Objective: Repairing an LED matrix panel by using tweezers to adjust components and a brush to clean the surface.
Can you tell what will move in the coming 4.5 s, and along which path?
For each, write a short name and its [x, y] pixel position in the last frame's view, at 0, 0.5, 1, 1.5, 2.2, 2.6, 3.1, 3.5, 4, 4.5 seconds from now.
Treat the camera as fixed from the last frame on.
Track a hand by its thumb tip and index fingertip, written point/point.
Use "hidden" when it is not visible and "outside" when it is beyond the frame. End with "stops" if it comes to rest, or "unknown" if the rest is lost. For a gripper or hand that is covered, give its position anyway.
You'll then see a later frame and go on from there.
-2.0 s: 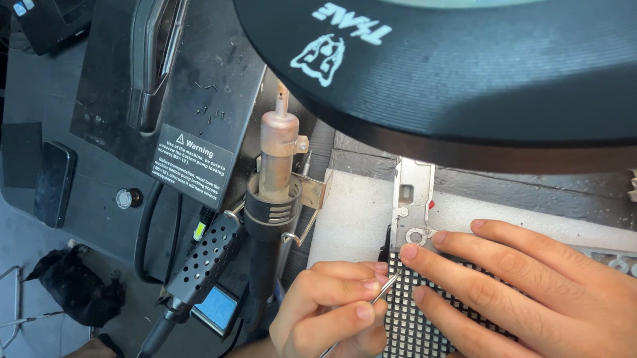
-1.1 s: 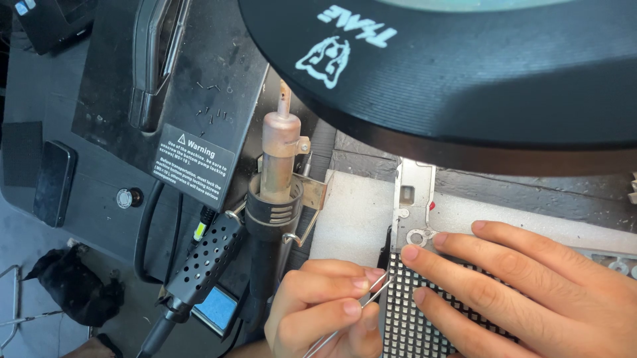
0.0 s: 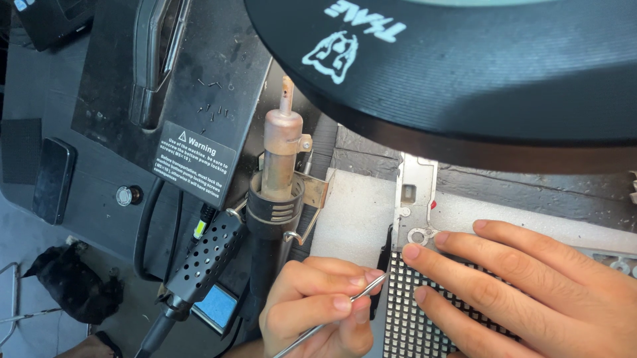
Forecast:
metal tweezers: [325, 323] [328, 323] [317, 323] [308, 322] outside [312, 356] [353, 333] [358, 325] [358, 320] [356, 319]
left hand: [365, 302]/[346, 302] [372, 300]/[357, 297] [368, 295]/[352, 299] [361, 300]/[340, 306] outside [357, 325]/[340, 328] [380, 324]/[361, 326] [383, 318]/[364, 322] [387, 324]/[367, 320] [387, 320]/[367, 318]
right hand: [450, 324]/[431, 295] [452, 325]/[426, 292] [446, 321]/[427, 293] [450, 334]/[422, 293] outside/[444, 340] [495, 226]/[504, 178] [455, 275]/[458, 214] [453, 277]/[459, 220] [453, 277]/[455, 225] [453, 277]/[456, 230]

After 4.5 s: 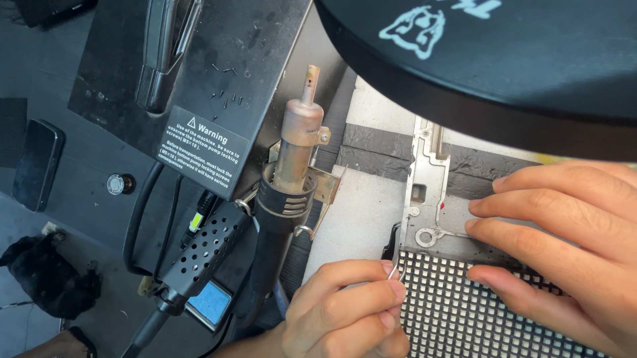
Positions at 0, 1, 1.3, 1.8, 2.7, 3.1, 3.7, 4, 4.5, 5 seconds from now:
left hand: [406, 316]/[386, 313] [403, 307]/[384, 309] [408, 311]/[384, 313] [408, 317]/[388, 319] [411, 312]/[387, 318] [411, 310]/[386, 316] [412, 307]/[389, 314] [412, 306]/[389, 313] [410, 306]/[389, 313] [406, 297]/[389, 315]

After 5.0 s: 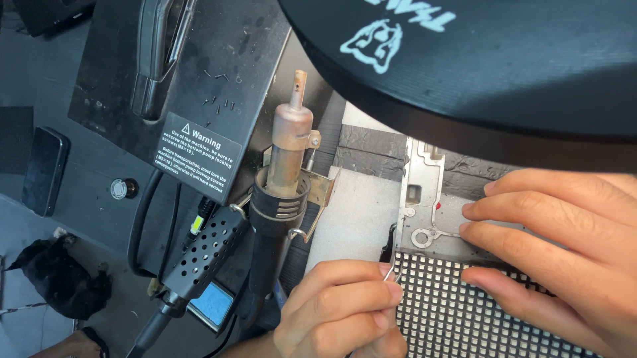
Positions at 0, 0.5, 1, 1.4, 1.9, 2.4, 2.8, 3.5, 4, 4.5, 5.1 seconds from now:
metal tweezers: [368, 315] [366, 316] [366, 317] [366, 319] [369, 319] [366, 319] [368, 321] [362, 322] [365, 324] stops
left hand: [398, 302]/[380, 320] [396, 307]/[380, 320] [397, 305]/[380, 321] [398, 304]/[380, 322] [404, 311]/[384, 320] [398, 306]/[381, 322] [399, 306]/[383, 322] [390, 305]/[372, 316] [397, 317]/[380, 317] stops

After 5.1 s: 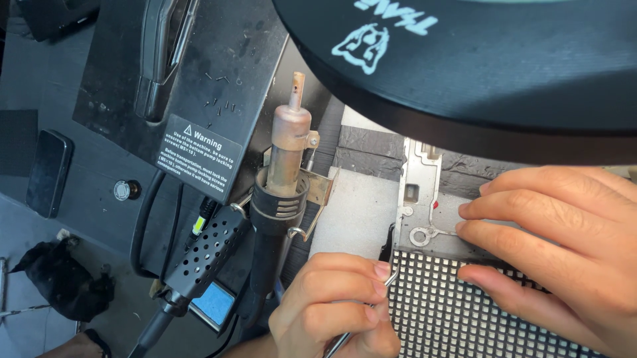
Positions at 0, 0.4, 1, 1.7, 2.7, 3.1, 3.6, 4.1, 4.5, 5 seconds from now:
metal tweezers: [356, 321] [359, 318] [357, 320] [359, 319] [369, 318] stops
left hand: [390, 313]/[372, 313] [393, 318]/[371, 313] [391, 313]/[370, 315] [389, 302]/[369, 318] [394, 297]/[375, 320] [397, 296]/[377, 322] [400, 300]/[377, 323] stops

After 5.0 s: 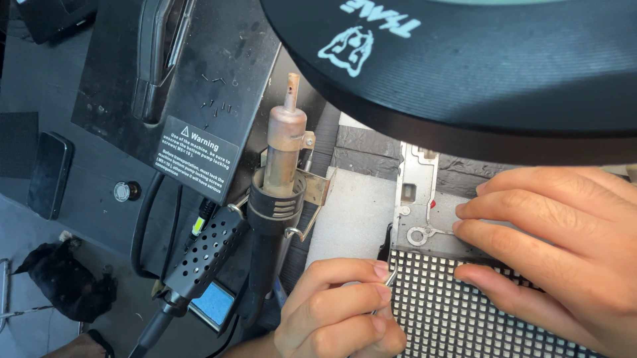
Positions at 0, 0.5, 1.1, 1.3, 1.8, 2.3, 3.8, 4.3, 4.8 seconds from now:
metal tweezers: [367, 320] [358, 322] [353, 322] [352, 320] [350, 322] [356, 323] [357, 322] [344, 321] [345, 320]
left hand: [398, 302]/[375, 324] [394, 303]/[369, 320] [390, 309]/[366, 317] [386, 304]/[364, 314] [384, 307]/[362, 317] [390, 309]/[368, 321] [392, 305]/[367, 319] [380, 301]/[363, 314] [380, 298]/[362, 312]

